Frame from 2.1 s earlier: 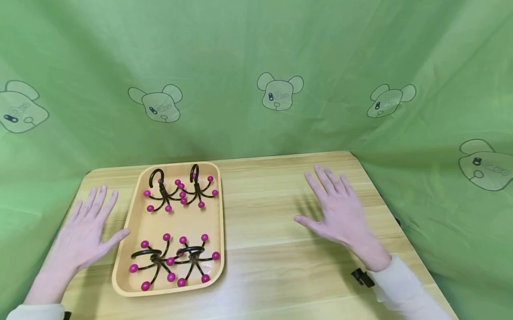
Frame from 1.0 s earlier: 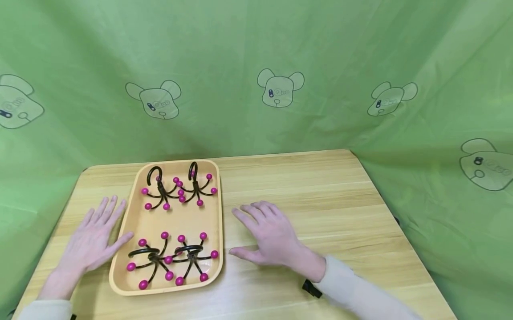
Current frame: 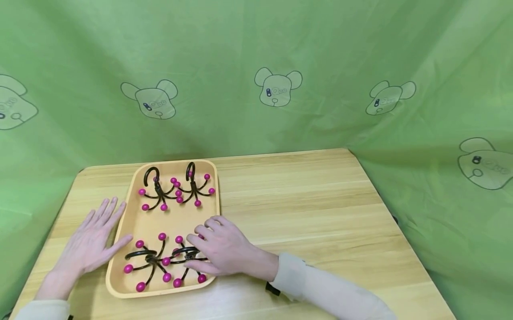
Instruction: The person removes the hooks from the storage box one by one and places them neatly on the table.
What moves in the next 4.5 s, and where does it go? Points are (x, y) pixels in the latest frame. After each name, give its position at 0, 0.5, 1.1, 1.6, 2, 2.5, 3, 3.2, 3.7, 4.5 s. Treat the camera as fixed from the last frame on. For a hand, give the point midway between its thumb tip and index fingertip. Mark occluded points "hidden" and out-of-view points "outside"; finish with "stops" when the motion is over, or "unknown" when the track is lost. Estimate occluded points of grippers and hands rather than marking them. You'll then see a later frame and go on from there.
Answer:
black hook with pink beads: (190, 256) (190, 256) (191, 256) (190, 253) (188, 250) (192, 241) (203, 223) (210, 214) (232, 196) (245, 185)
right hand: (201, 249) (202, 250) (202, 250) (200, 247) (196, 244) (199, 232) (211, 210) (220, 201) (244, 182) (258, 171)

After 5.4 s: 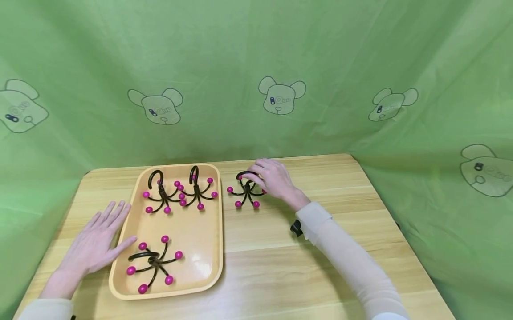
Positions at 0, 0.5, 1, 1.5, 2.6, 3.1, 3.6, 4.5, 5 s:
right hand: (259, 174) (263, 172) (262, 172) (254, 169) (218, 172) (208, 175) stops

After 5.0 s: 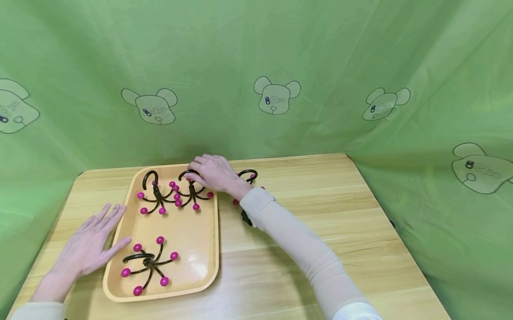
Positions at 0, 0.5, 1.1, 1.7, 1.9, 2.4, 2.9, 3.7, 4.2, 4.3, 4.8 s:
black hook with pink beads: (192, 190) (192, 190) (192, 188) (192, 186) (193, 183) (201, 175) (212, 171) (238, 169) (261, 166) (265, 166) (281, 170)
right hand: (202, 174) (203, 175) (202, 176) (203, 174) (205, 171) (216, 163) (228, 159) (256, 153) (280, 151) (285, 151) (301, 154)

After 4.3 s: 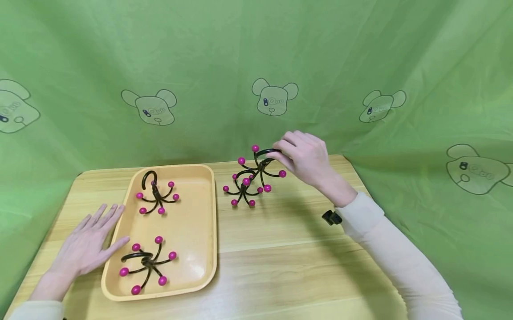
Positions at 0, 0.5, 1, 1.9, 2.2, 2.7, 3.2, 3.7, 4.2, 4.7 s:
black hook with pink beads: (262, 166) (278, 170) (283, 176) (284, 183) stops
right hand: (282, 151) (298, 154) (301, 161) (301, 168) (300, 169) (300, 169) (299, 167) (298, 161) (276, 163) (241, 171)

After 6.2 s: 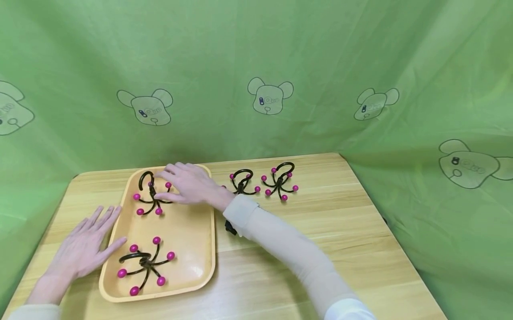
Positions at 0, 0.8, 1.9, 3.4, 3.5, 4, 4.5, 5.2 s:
black hook with pink beads: (154, 195) (154, 195) (154, 196) (157, 195) (157, 194) (158, 194) (162, 200) (174, 193)
right hand: (171, 186) (159, 178) (158, 177) (164, 187) (164, 187) (168, 185) (175, 193) (192, 188)

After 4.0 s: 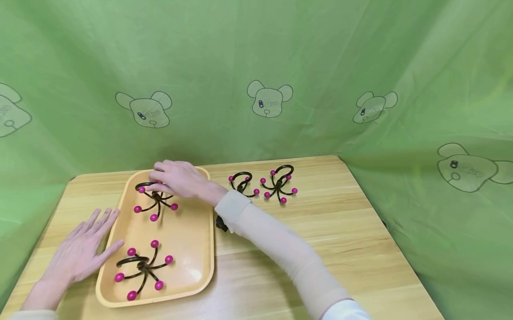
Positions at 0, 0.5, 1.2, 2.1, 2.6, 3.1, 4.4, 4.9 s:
black hook with pink beads: (156, 196) (161, 203) (173, 196) (207, 196) (225, 198) (238, 209) (243, 228) (243, 225)
right hand: (167, 188) (174, 196) (191, 191) (228, 190) (246, 193) (258, 202) (263, 215) (264, 213)

